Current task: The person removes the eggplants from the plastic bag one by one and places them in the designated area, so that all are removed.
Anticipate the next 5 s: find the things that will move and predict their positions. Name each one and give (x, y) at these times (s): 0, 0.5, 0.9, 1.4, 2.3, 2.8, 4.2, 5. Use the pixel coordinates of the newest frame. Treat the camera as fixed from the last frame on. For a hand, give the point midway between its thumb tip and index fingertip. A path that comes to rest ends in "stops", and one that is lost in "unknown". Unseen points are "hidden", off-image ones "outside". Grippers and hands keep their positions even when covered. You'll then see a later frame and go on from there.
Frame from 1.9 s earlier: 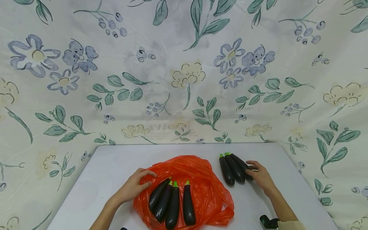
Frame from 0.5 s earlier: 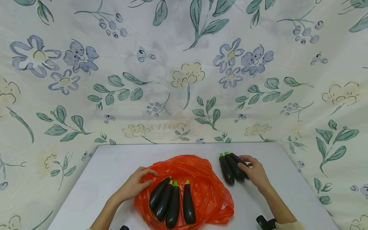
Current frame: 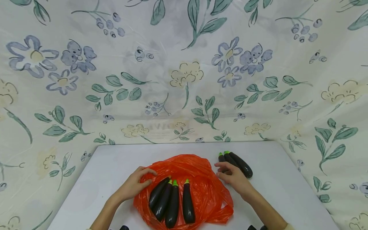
dark purple eggplant: (188, 204) (188, 204) (188, 204) (187, 204) (185, 201) (185, 199) (197, 177) (213, 165)
right hand: (206, 169) (191, 184) (184, 194) (179, 199) (179, 202) (179, 201) (189, 178) (205, 166)

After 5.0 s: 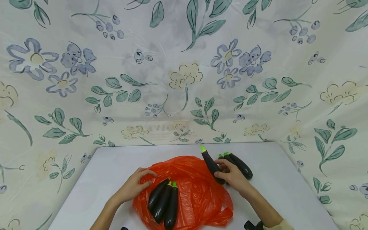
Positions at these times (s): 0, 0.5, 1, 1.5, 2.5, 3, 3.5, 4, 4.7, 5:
dark purple eggplant: (212, 166) (222, 161) (231, 158) (240, 156) (244, 159) stops
right hand: (204, 167) (214, 162) (223, 158) (233, 157) (239, 159) (240, 158) (240, 159) (240, 160) (241, 158) (237, 154)

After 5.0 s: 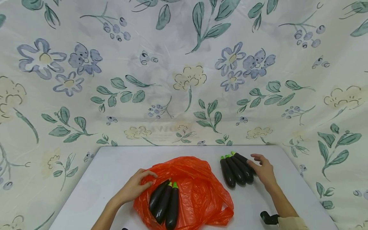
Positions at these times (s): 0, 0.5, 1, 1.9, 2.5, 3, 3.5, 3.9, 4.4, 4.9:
dark purple eggplant: (173, 208) (173, 208) (173, 208) (172, 208) (176, 207) (181, 204) (184, 201) (186, 195) (193, 187) (202, 179)
right hand: (239, 157) (207, 164) (181, 181) (162, 197) (164, 198) (168, 194) (170, 192) (171, 187) (178, 178) (189, 173)

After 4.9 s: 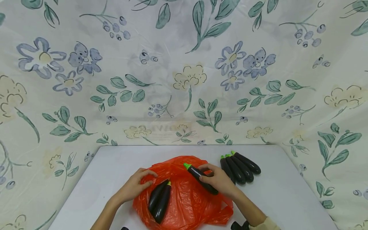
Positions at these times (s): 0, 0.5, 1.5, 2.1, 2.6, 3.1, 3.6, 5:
dark purple eggplant: (202, 179) (215, 170) (237, 159) (244, 156) (250, 154) stops
right hand: (189, 172) (202, 164) (226, 155) (234, 152) (240, 150) stops

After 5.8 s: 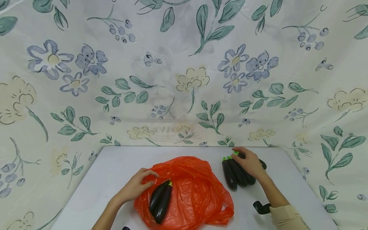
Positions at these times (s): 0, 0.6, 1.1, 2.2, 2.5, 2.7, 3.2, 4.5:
dark purple eggplant: (164, 203) (164, 203) (164, 203) (164, 203) (164, 204) (164, 204) (171, 204) (188, 191)
right hand: (222, 151) (199, 159) (181, 171) (159, 191) (155, 195) (155, 196) (161, 194) (175, 180)

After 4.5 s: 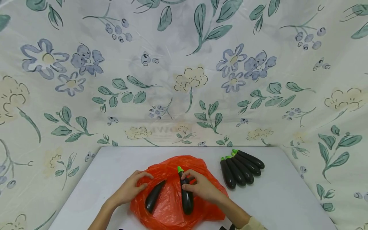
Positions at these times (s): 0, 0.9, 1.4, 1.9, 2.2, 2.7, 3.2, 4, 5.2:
dark purple eggplant: (186, 192) (205, 176) (213, 172) (217, 173) stops
left hand: (142, 181) (141, 180) (140, 180) (140, 180) (140, 180) (141, 179) (141, 179) (141, 180) (144, 173)
right hand: (173, 181) (192, 165) (200, 162) (204, 163) (205, 165) (207, 164) (205, 163) (177, 177) (153, 194)

